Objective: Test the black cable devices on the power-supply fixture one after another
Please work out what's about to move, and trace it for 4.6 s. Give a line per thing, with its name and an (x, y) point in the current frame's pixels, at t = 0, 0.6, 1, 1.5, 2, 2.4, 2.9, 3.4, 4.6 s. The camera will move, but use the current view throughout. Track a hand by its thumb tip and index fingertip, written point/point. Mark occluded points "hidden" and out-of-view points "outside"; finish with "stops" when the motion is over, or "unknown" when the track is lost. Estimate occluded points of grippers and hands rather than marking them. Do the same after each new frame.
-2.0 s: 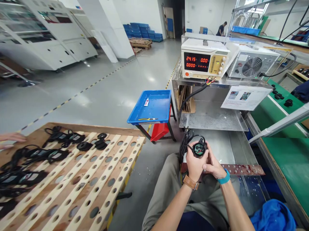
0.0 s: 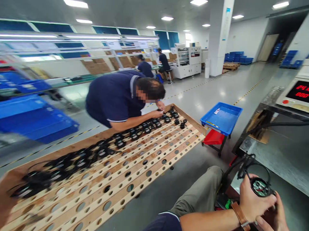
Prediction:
black cylindrical pump with cable: (260, 187) (269, 192) (282, 198) (274, 192) (271, 195) (272, 196) (273, 196) (272, 195) (280, 196)
left hand: (275, 199)/(258, 178) (277, 204)/(268, 186) (269, 200)/(268, 194) (275, 198)/(267, 197) (270, 201)/(262, 202) (269, 204)/(262, 206) (270, 203)/(262, 206) (267, 202)/(258, 205) (284, 207)/(284, 192)

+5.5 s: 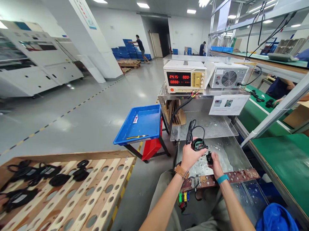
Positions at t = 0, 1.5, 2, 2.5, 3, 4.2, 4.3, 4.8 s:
black cylindrical pump with cable: (198, 145) (208, 164) (208, 164) (206, 164) (206, 168) (209, 174) stops
small black pump head cover: hidden (207, 146) (205, 149) (207, 150) (205, 153) (194, 158) stops
left hand: (205, 149)/(199, 140) (213, 168)/(206, 158) (213, 169)/(207, 158) (205, 164)/(205, 158) (200, 161)/(203, 159) (202, 162)/(204, 162) (202, 162)/(205, 162) (203, 167)/(207, 164)

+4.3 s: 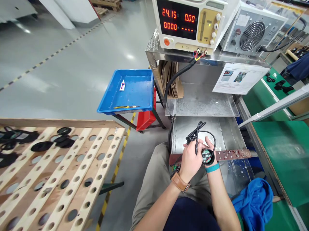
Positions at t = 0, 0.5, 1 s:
left hand: (201, 144)/(203, 145) (201, 150)/(207, 147) (205, 165)/(208, 148)
right hand: (205, 137)/(194, 140) (206, 137)/(193, 143) (207, 137)/(201, 143)

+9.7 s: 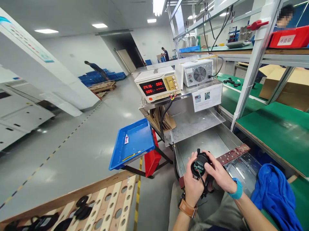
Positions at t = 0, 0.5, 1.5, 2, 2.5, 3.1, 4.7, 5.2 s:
black cylindrical pump with cable: (200, 166) (205, 161) (199, 150) (199, 150) (198, 148) (199, 150) (199, 146) (201, 144)
left hand: (205, 170)/(196, 156) (207, 174)/(196, 158) (196, 153)/(193, 152) (197, 154)/(195, 156) (197, 155)/(195, 155) (196, 155)/(195, 156) (200, 148)/(196, 143) (204, 148)/(200, 142)
right hand: (206, 164)/(202, 152) (204, 159)/(204, 152) (197, 149)/(198, 149) (199, 151)/(198, 148) unknown

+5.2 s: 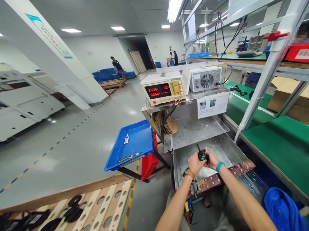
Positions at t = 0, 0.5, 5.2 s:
left hand: (205, 160)/(201, 153) (202, 158)/(197, 154) outside

